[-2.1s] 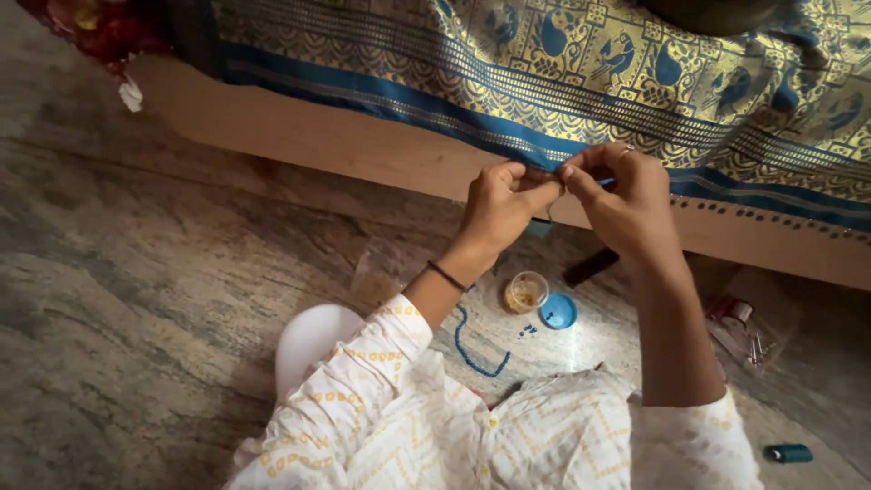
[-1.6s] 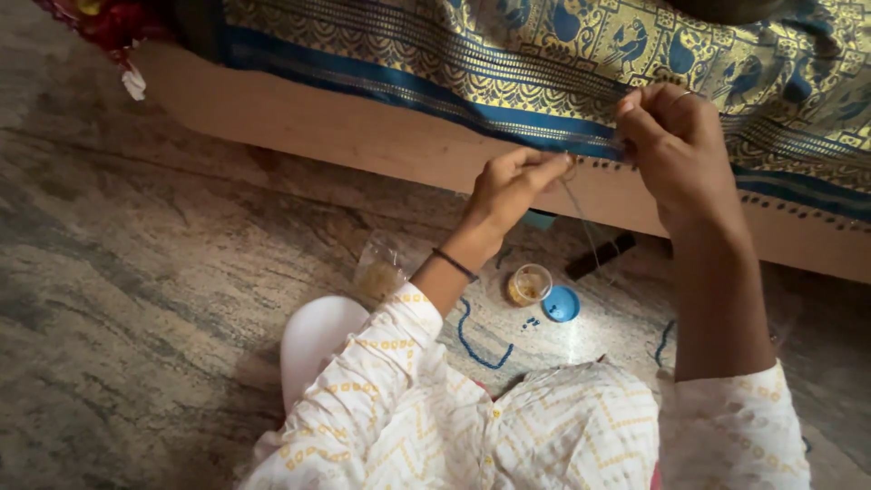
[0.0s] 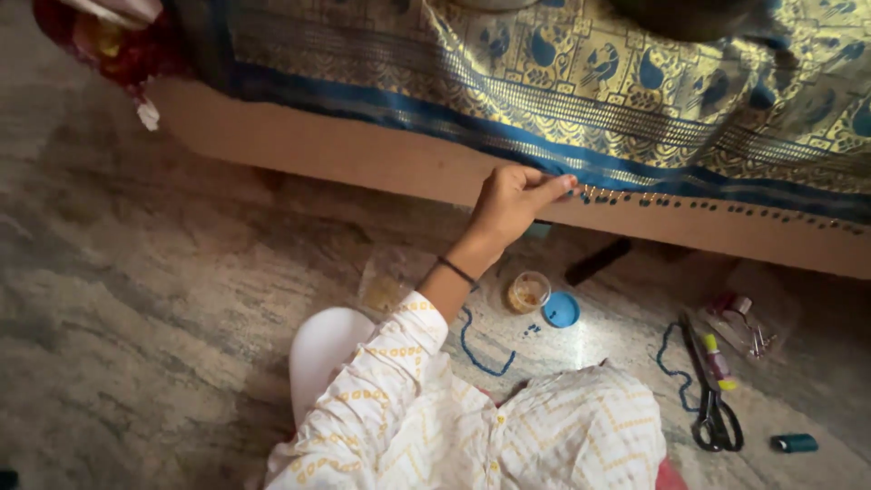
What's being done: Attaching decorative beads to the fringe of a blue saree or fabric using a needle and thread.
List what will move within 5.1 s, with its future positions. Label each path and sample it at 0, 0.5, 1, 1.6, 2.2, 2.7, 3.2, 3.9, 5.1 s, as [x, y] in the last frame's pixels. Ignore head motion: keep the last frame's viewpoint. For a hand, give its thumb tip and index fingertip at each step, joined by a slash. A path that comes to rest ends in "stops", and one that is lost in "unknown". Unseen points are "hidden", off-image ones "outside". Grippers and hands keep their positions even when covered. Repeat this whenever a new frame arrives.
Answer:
sewing needle with thread: hidden hidden hidden [555, 217] [567, 192] [583, 128] [580, 129] [579, 138] [584, 140]
left hand: [567, 186]/[569, 188] [538, 196]/[546, 182] [539, 199]/[546, 206] [531, 198]/[537, 216] [533, 173]/[524, 165] [548, 169]/[550, 182] [555, 172]/[552, 185] [549, 172]/[545, 174] [543, 188]/[544, 182]

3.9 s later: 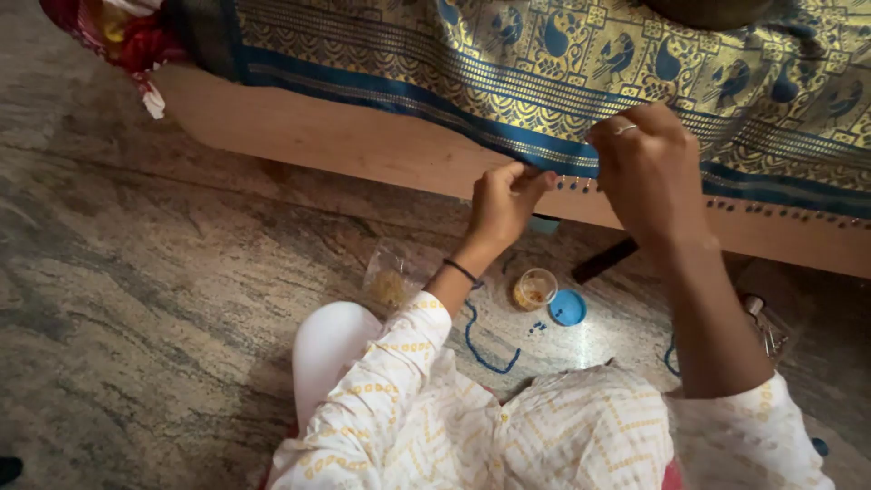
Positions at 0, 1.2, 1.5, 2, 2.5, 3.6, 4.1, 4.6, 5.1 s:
left hand: [553, 176]/[549, 178] [547, 191]/[548, 186] [554, 195]/[552, 182] [548, 190]/[548, 190] [552, 186]/[555, 190] [553, 191]/[555, 182] [553, 192]/[557, 191] [544, 194]/[542, 192] [559, 173]/[560, 178]

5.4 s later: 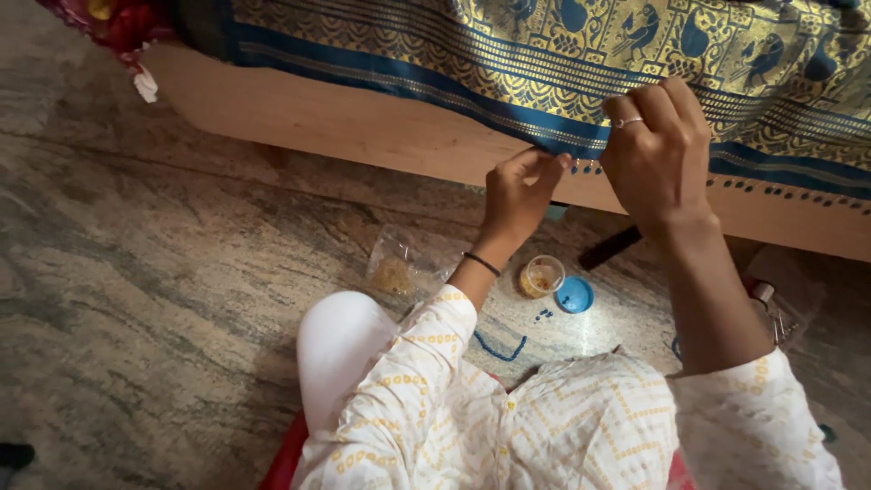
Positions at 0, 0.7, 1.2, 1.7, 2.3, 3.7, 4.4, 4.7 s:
sewing needle with thread: [603, 126] [609, 149] [614, 168] [592, 165] [585, 164] [575, 164] stops
left hand: [567, 158]/[564, 167] [551, 145]/[563, 156] [555, 147]/[567, 158] [557, 145]/[576, 154] [555, 145]/[574, 155] [544, 153]/[560, 154] [544, 152]/[564, 154] [548, 153]/[564, 160]
right hand: [630, 115]/[612, 110] [700, 110]/[697, 104] [626, 175]/[625, 164] [606, 178]/[605, 172] [610, 183]/[603, 173] [595, 173]/[589, 162] stops

